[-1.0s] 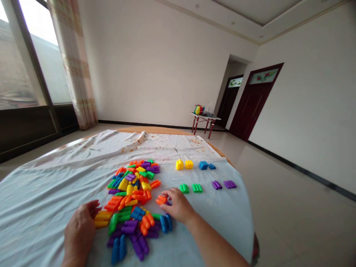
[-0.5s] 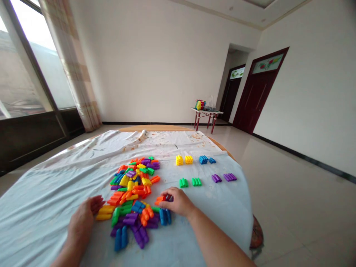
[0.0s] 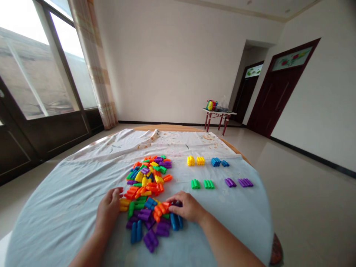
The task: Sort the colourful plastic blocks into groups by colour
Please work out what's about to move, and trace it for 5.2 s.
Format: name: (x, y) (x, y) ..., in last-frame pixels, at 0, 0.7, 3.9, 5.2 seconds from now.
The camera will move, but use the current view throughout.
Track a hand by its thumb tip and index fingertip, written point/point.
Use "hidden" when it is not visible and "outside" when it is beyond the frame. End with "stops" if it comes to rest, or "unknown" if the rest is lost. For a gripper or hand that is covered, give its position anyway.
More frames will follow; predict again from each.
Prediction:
orange two-peg block: (156, 189) (156, 192) (206, 206) (202, 202)
right hand: (169, 210)/(166, 203) (154, 201)/(149, 190) (205, 187)/(200, 178) (201, 213)/(198, 199)

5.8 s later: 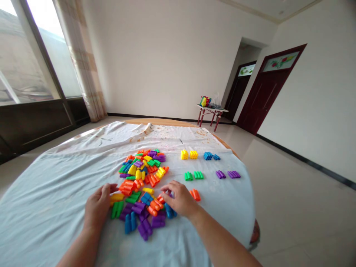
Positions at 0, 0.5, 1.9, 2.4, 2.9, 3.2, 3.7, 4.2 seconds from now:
orange two-peg block: (156, 205) (156, 207) (162, 201) (162, 201) (194, 189) (195, 193) stops
right hand: (162, 195)/(160, 193) (155, 223)/(153, 206) (168, 207)/(161, 196) (155, 210)/(162, 198) (198, 196)/(189, 182) (200, 200)/(189, 188) (184, 207)/(177, 192) (173, 211)/(164, 208)

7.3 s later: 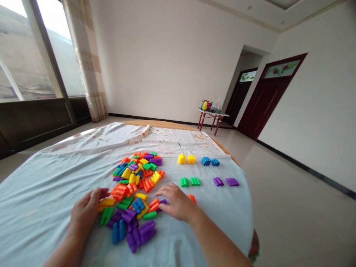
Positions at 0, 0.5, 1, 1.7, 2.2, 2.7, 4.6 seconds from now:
small orange three-peg block: (155, 205) (157, 201) (157, 200) (204, 197) (205, 201) stops
orange three-peg block: (120, 192) (120, 192) (120, 192) (120, 192) (120, 192) (120, 192) (156, 188)
right hand: (160, 205)/(154, 197) (155, 210)/(155, 200) (153, 210)/(155, 198) (203, 203)/(203, 197) (206, 206)/(206, 203) (175, 213)/(172, 208) (161, 194)/(158, 187)

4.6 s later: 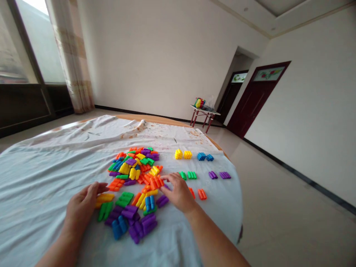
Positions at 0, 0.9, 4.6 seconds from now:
orange three-peg block: (156, 182) (211, 193) (211, 194)
right hand: (162, 188)/(160, 180) (217, 198)/(211, 190) (165, 191)/(157, 188)

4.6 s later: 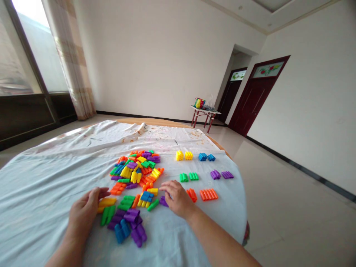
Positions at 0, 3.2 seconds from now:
right hand: (166, 193)/(158, 190) (211, 169)/(209, 165)

